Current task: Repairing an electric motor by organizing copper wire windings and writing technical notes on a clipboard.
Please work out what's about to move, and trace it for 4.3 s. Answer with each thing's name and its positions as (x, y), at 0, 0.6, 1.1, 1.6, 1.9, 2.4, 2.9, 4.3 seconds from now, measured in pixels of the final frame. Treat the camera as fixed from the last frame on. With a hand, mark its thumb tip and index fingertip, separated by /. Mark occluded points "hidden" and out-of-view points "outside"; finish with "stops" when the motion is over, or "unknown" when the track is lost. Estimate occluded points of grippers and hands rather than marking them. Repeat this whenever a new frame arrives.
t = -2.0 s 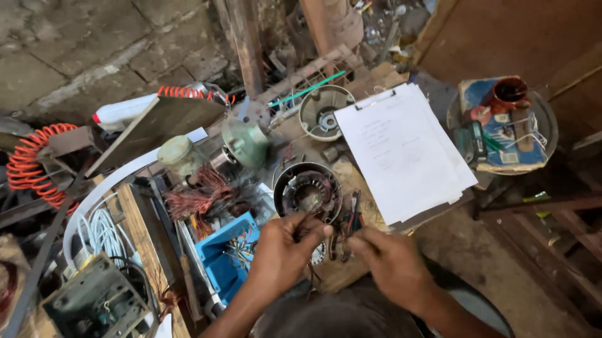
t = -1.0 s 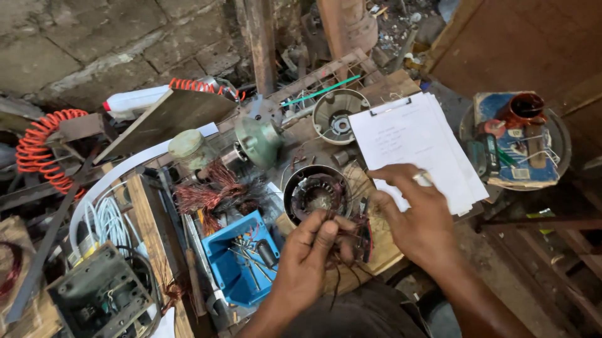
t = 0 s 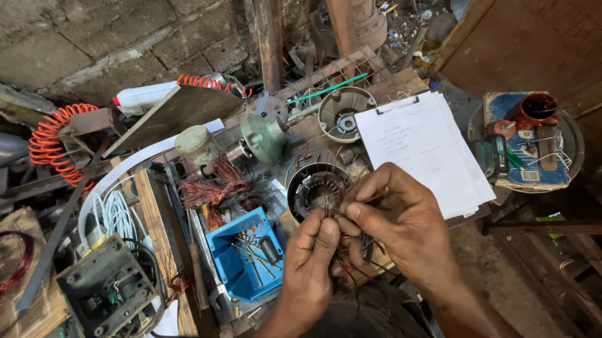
left hand: (334, 223)/(355, 232) (328, 224)/(351, 236) (331, 224)/(349, 240) (325, 224)/(344, 239) (323, 223)/(342, 237) (324, 221)/(343, 236) (322, 221)/(340, 235) (323, 224)/(343, 243)
right hand: (349, 215)/(356, 205) (347, 212)/(350, 210) (348, 210)/(353, 202) (350, 207)/(353, 203) (352, 211)/(361, 208) (338, 209)/(339, 197) (346, 205)/(351, 197) (330, 214)/(333, 207)

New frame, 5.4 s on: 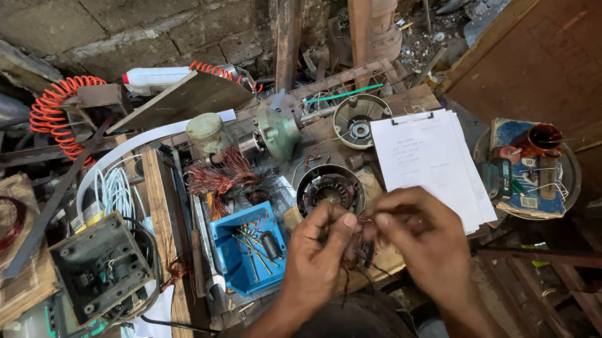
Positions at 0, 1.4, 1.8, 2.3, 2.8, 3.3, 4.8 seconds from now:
bundle of copper winding wire: (357, 237) (376, 259) (376, 264) (359, 262) (330, 262) (317, 254) (294, 197)
left hand: (353, 223)/(353, 234) (379, 256)/(380, 256) (374, 266)/(369, 265) (350, 260)/(350, 270) (321, 242)/(325, 257) (309, 234)/(314, 243) (289, 226)/(272, 193)
right hand: (373, 228)/(381, 208) (391, 252)/(391, 261) (391, 263)/(394, 277) (387, 262)/(386, 259) (351, 241)/(349, 237) (342, 200)/(341, 211) (321, 233)/(324, 214)

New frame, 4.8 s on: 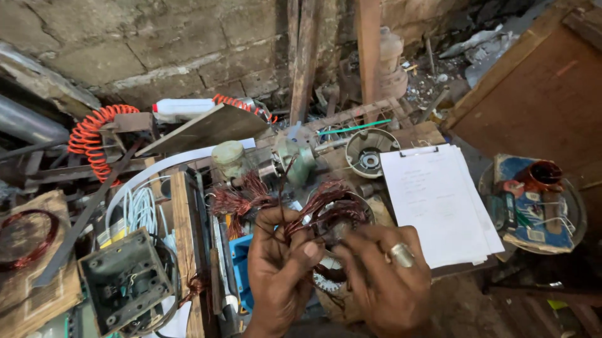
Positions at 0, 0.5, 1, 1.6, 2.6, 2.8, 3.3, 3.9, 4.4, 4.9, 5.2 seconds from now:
bundle of copper winding wire: (315, 221) (301, 229) (294, 232) (295, 230) (294, 229) (292, 230) (290, 232) (295, 234) (304, 233) (306, 237) (310, 238)
left hand: (310, 247)/(295, 217) (276, 234)/(283, 229) (268, 224)/(273, 221) (279, 236)/(277, 220) (278, 234)/(275, 221) (277, 236)/(277, 222) (273, 239)/(271, 225) (273, 232)/(273, 223) (288, 245)/(276, 237) (294, 239)/(291, 228) (295, 242)/(293, 233)
right hand: (338, 255)/(342, 238) (322, 275)/(319, 254) (306, 299)/(312, 282) (308, 304)/(315, 287) (319, 280)/(320, 281) (329, 271)/(324, 265) (322, 276)/(324, 256) (319, 295)/(309, 279) (334, 244)/(331, 236) (307, 294)/(312, 295) (336, 235)/(341, 226)

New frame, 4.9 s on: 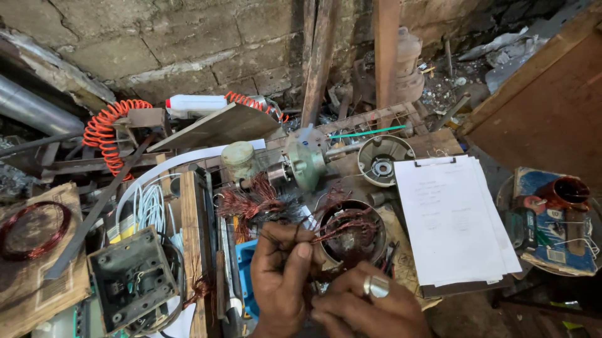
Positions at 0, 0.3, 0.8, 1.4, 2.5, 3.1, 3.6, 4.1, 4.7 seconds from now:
bundle of copper winding wire: (318, 249) (322, 251) (315, 254) (323, 271) (305, 285) (299, 290) (311, 303) (313, 309) (289, 311)
left hand: (305, 250)/(302, 238) (306, 254)/(304, 244) (302, 247)/(303, 237) (315, 264)/(311, 255) (292, 261)/(293, 256) (293, 257)/(291, 255) (319, 263)/(316, 260) (298, 264)/(303, 255) (271, 269)/(274, 261)
right hand: (317, 311)/(323, 313) (350, 250)/(356, 242) (324, 312)/(323, 310) (363, 275)/(361, 272) (343, 251)/(341, 238) (348, 275)/(331, 268) (331, 292)/(332, 231) (343, 305)/(335, 295) (417, 298)/(417, 297)

